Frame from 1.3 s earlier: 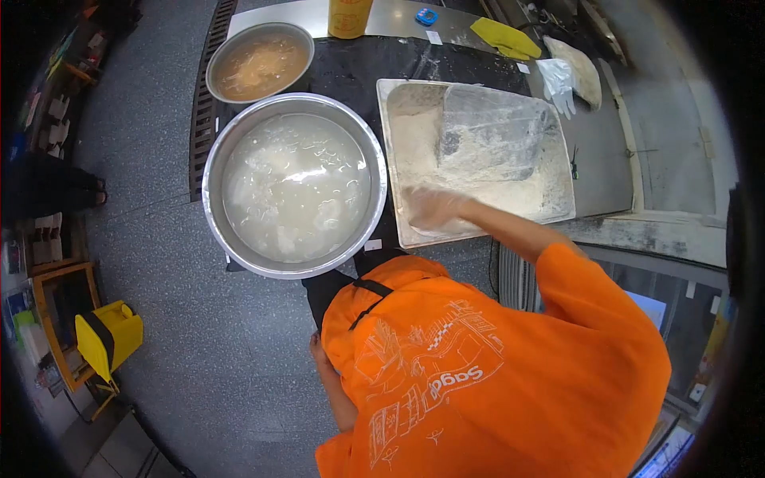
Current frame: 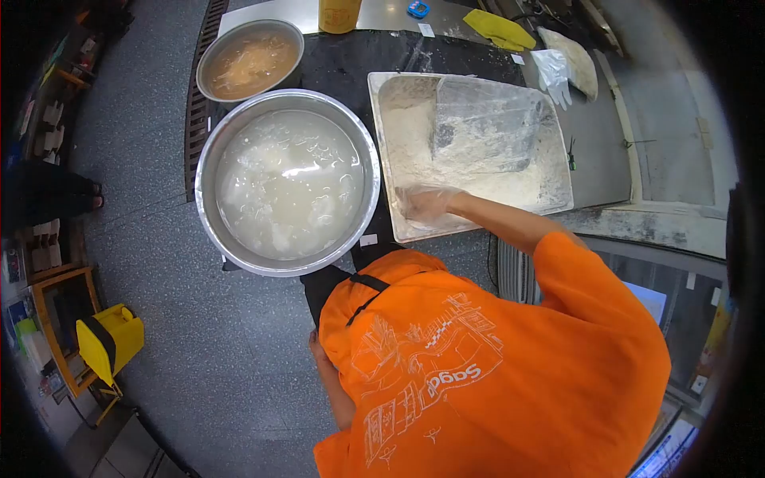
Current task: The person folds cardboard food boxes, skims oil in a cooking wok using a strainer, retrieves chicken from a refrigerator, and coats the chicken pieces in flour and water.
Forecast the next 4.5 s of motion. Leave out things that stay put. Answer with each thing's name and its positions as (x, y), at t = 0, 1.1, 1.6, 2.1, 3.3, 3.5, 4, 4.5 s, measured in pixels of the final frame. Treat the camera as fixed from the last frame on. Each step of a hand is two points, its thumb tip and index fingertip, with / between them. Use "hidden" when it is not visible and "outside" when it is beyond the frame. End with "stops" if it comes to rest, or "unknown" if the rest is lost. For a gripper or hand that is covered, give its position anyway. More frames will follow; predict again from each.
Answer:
flour-coated chicken piece: hidden hidden hidden hidden (420, 149) (420, 160) (427, 148) (454, 129)
right hand: (406, 212)/(403, 194) (413, 200)/(401, 183) (418, 200)/(408, 182) (418, 196)/(413, 186) (429, 147)/(430, 153) (435, 153)/(441, 153) (425, 157)/(428, 155) (485, 144)/(486, 140)

